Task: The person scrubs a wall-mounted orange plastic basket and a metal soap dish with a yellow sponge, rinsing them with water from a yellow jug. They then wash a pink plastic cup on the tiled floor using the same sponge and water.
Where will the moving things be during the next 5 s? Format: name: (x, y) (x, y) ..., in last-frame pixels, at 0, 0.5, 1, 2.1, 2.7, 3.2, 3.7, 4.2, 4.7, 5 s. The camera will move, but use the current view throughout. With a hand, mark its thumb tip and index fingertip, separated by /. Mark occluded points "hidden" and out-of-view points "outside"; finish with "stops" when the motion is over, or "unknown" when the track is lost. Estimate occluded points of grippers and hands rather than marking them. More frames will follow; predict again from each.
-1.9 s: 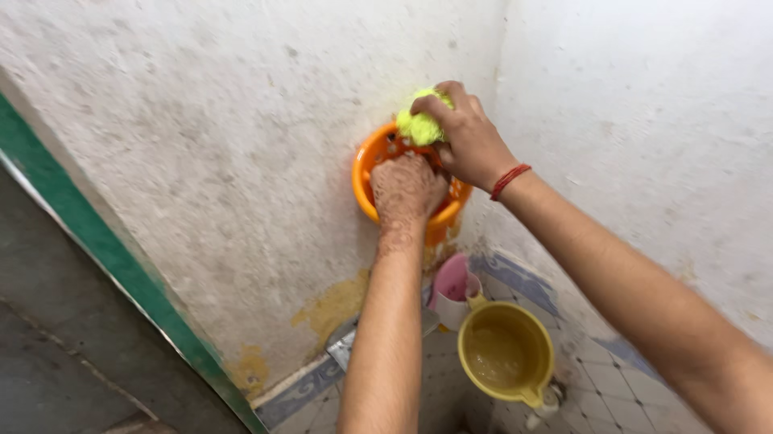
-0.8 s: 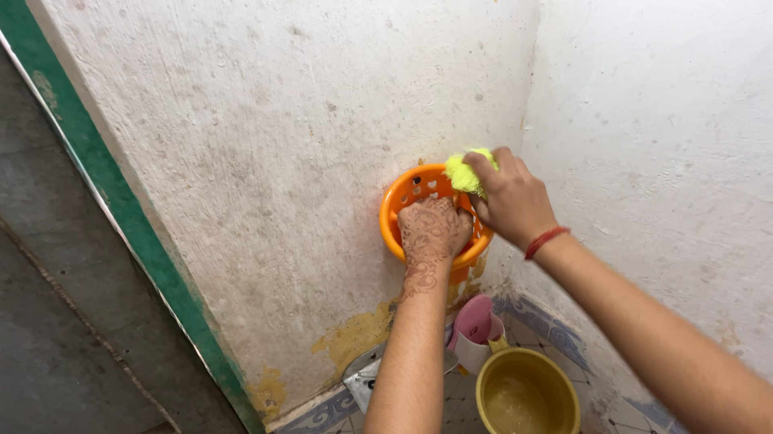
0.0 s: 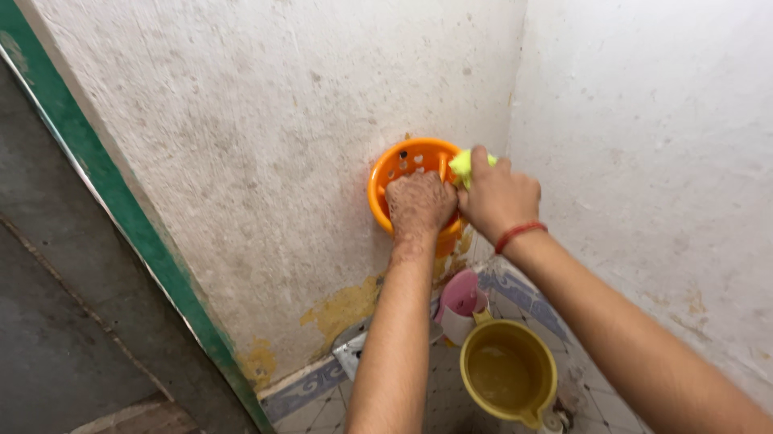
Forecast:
yellow mesh sponge: (465, 166) (469, 173) (460, 161) (438, 148) (452, 172) (449, 147) (459, 178) (441, 150) (452, 150) (469, 176)
left hand: (448, 183)/(435, 192) (445, 184)/(435, 191) (448, 184)/(434, 194) (427, 162)/(409, 179) (430, 160)/(410, 175) (437, 160)/(412, 174) (438, 159)/(416, 183) (441, 160)/(419, 188) (448, 159)/(425, 190) (443, 162)/(426, 176)
right hand: (460, 188)/(479, 160) (467, 190)/(486, 159) (463, 180)/(473, 146) (445, 161)/(443, 132) (452, 184)/(466, 165) (458, 163)/(460, 133) (465, 198)/(477, 181) (441, 168)/(453, 136) (447, 172)/(464, 134) (455, 189)/(485, 176)

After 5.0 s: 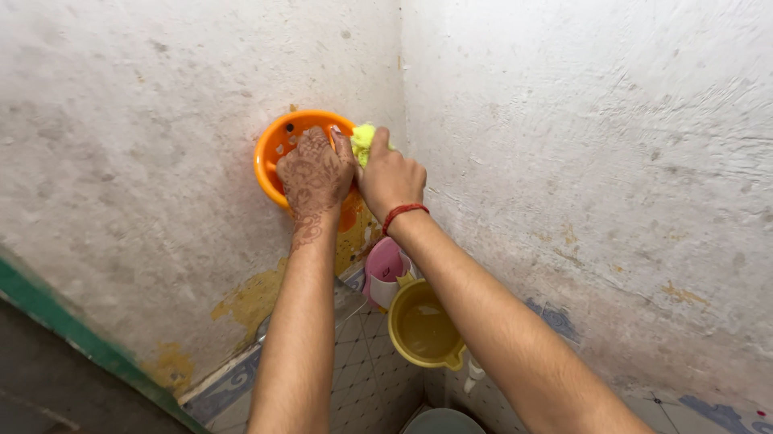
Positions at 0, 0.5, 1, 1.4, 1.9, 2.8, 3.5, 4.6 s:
yellow mesh sponge: (365, 142) (403, 133) (308, 113) (317, 119) (378, 179) (268, 113) (301, 191) (310, 208)
left hand: (335, 130)/(324, 147) (328, 154)/(331, 157) (334, 165)/(336, 166) (336, 169)/(334, 169) (340, 168)/(334, 166) (263, 173)/(269, 167) (236, 156)/(280, 156) (281, 147)/(281, 140)
right hand: (352, 157)/(383, 140) (390, 127)/(419, 102) (328, 132)/(308, 105) (327, 134)/(318, 105) (365, 183)/(398, 170) (269, 133)/(277, 95) (316, 211)/(294, 183) (322, 231)/(309, 193)

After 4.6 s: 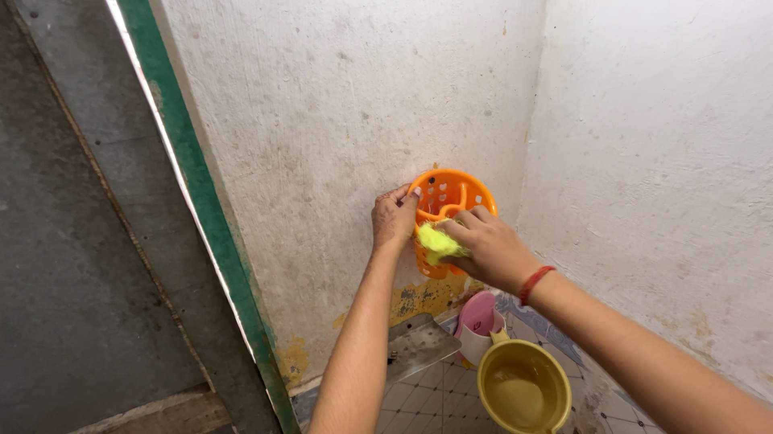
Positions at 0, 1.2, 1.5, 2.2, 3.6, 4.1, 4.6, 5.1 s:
yellow mesh sponge: (440, 241) (467, 242) (442, 247) (510, 199) (489, 307) (438, 329) stops
left hand: (416, 190)/(413, 185) (413, 194)/(405, 184) (415, 196)/(408, 187) (419, 201)/(409, 197) (468, 210)/(447, 199) stops
right hand: (445, 261)/(441, 229) (469, 256)/(464, 238) (452, 263)/(451, 242) (501, 216)/(515, 187) (479, 293)/(472, 282) (475, 321)/(474, 322) (521, 412)/(516, 396) (505, 366)/(501, 360)

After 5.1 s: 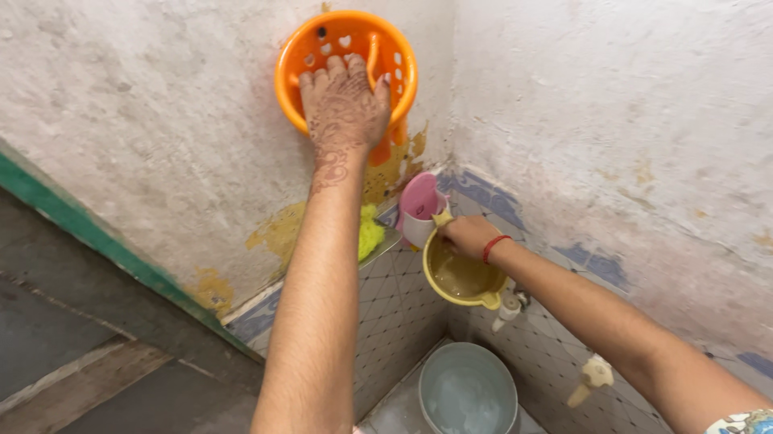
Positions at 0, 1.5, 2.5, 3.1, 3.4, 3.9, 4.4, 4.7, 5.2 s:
yellow plastic jug: (465, 265) outside outside outside outside outside (470, 34) (459, 48) (471, 79)
left hand: (385, 78)/(348, 50) (351, 24)/(348, 16) (363, 49)/(352, 19) (334, 9)/(330, 3) (347, 30)/(340, 22) (367, 71)/(350, 53) (382, 74)/(360, 49) (389, 71)/(364, 46) (389, 73)/(357, 43)
right hand: (449, 244)/(446, 238) outside outside outside outside outside outside (531, 35)/(541, 3) (510, 77)/(550, 55)

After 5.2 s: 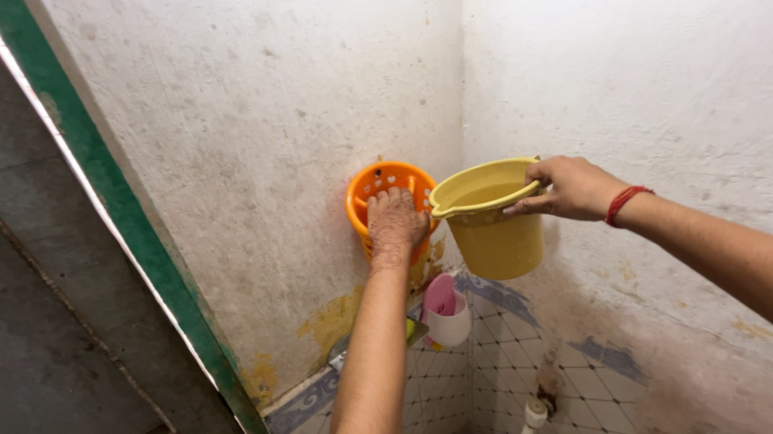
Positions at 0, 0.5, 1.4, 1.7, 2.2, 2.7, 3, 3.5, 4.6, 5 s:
yellow plastic jug: (490, 217) (533, 234) (539, 323) (502, 312) (505, 275) (536, 255) (505, 264) (487, 253) (501, 275) (540, 274)
left hand: (426, 214)/(403, 196) (449, 224)/(441, 218) (488, 305)/(487, 292) (453, 293)/(440, 281) (459, 291)/(438, 260) (469, 297)/(441, 243) (466, 297)/(442, 237) (438, 239)/(393, 221) (452, 255)/(460, 271) (418, 220)/(416, 210)
right hand: (509, 215)/(531, 203) (560, 239)/(575, 229) (591, 356)/(570, 320) (552, 349)/(551, 328) (538, 314)/(537, 292) (529, 280)/(522, 263) (509, 284)/(502, 276) (496, 293)/(512, 278) (511, 318)/(496, 286) (569, 281)/(554, 268)

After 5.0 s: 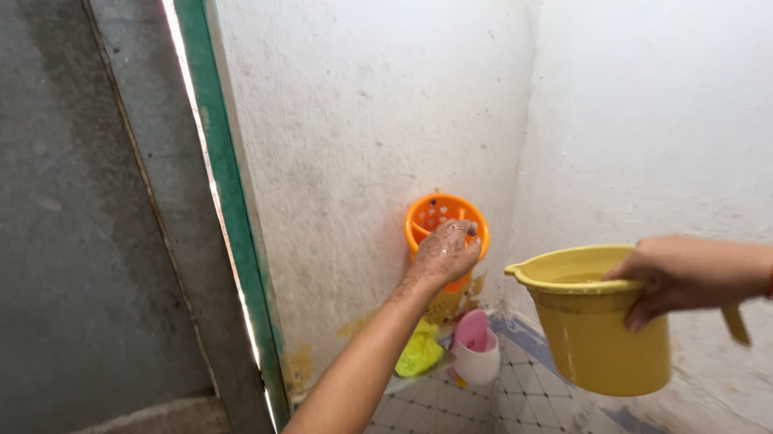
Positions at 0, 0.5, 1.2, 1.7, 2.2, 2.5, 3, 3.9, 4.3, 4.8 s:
yellow plastic jug: (594, 317) (588, 236) (543, 234) (613, 288) (585, 364) (585, 336) (573, 354) (525, 399) (535, 402) (513, 386)
left hand: (471, 245)/(470, 236) (485, 214)/(487, 218) (452, 217)/(443, 214) (522, 231)/(517, 250) (496, 336)/(483, 334) (504, 349)/(489, 327) (531, 308)/(527, 331) (475, 357)/(467, 360) (491, 371)/(487, 374) (476, 374)/(474, 370)
right hand: (627, 328)/(610, 314) (629, 230)/(609, 217) (563, 221)/(553, 201) (656, 285)/(635, 267) (586, 357)/(578, 341) (608, 341)/(601, 328) (614, 363)/(598, 352) (575, 400)/(561, 390) (565, 377)/(540, 368) (536, 370)/(534, 345)

